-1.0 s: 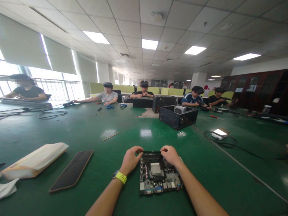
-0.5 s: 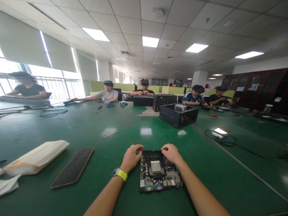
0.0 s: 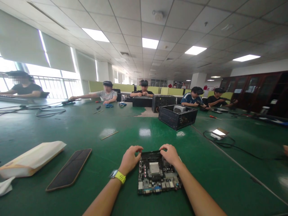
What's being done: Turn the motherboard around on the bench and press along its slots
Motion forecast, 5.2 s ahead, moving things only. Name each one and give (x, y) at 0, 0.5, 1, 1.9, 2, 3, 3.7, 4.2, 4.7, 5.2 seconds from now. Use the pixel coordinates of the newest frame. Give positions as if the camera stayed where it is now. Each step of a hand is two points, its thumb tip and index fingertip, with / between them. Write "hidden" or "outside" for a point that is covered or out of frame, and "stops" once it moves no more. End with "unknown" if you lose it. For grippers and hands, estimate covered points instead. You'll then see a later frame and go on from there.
black computer motherboard: (158, 173) (158, 172) (157, 172) (158, 173) (158, 173) (178, 148) (165, 170) (159, 174) stops
right hand: (162, 152)/(160, 152) (163, 151)/(160, 152) (163, 151)/(160, 152) (161, 152)/(159, 150) (159, 151)/(157, 150) (167, 157)/(165, 158) (153, 181)/(147, 179) (161, 153)/(158, 151) stops

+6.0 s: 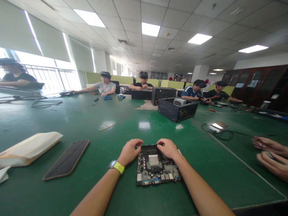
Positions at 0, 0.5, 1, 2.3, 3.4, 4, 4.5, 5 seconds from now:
black computer motherboard: (158, 164) (157, 164) (161, 163) (163, 161) (157, 165) stops
right hand: (159, 146)/(157, 145) (158, 146)/(156, 144) (133, 179)/(137, 171) (146, 175)/(140, 173) (159, 145)/(157, 144) stops

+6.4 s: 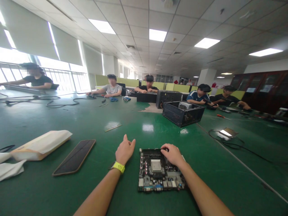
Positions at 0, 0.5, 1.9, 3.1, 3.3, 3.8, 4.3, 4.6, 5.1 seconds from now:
left hand: (134, 140)/(128, 136) (115, 141)/(101, 138) (114, 141)/(103, 137) (115, 141)/(105, 137) (120, 141)/(110, 136) (139, 146)/(137, 136) (148, 155)/(150, 150) (147, 155)/(149, 151) (145, 155)/(147, 153)

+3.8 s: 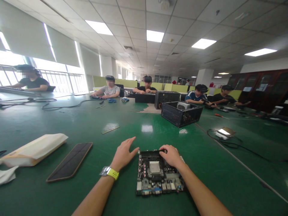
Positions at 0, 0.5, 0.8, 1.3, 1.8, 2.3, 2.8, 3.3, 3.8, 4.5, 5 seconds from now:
black computer motherboard: (158, 172) (158, 172) (159, 172) (159, 172) (158, 172) (158, 172) (159, 172) (159, 172) (158, 172) (164, 170) (190, 141)
left hand: (138, 148)/(136, 138) (146, 158)/(148, 152) (145, 158)/(147, 153) (144, 157)/(145, 156) (143, 155)/(144, 155) (143, 156)/(145, 155) (143, 156)/(145, 155) (143, 157)/(145, 155) (143, 157)/(145, 155) (135, 145)/(136, 146) (137, 147)/(138, 149)
right hand: (161, 152)/(159, 152) (162, 151)/(159, 150) (162, 151)/(159, 150) (163, 151)/(159, 151) (162, 151)/(158, 151) (161, 151)/(158, 151) (162, 151)/(159, 151) (162, 151)/(159, 151) (161, 151)/(159, 151) (128, 200)/(138, 169) (175, 146)/(178, 142)

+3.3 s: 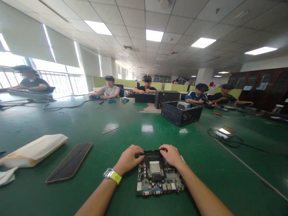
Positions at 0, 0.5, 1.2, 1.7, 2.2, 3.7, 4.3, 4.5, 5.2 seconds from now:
black computer motherboard: (159, 172) (159, 172) (164, 170) (191, 141) (191, 141) (158, 172) stops
left hand: (143, 156)/(145, 155) (143, 157)/(145, 155) (135, 145)/(136, 146) (136, 147)/(138, 149) (138, 148)/(139, 150) (139, 152)/(141, 152) (139, 152)/(141, 152) stops
right hand: (162, 151)/(159, 150) (162, 151)/(159, 150) (128, 200)/(138, 169) (175, 145)/(178, 142) (176, 143)/(180, 147) (161, 150)/(158, 150) stops

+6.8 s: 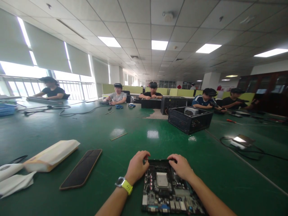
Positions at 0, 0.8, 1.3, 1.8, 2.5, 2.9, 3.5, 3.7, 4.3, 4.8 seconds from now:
black computer motherboard: (169, 185) (167, 182) (167, 181) (164, 176) stops
left hand: (145, 162)/(150, 159) (145, 163)/(150, 160) (146, 164)/(151, 160) (145, 157)/(147, 154) stops
right hand: (171, 161)/(167, 160) (171, 161)/(168, 162) (171, 160)/(168, 161) (168, 156)/(164, 155) stops

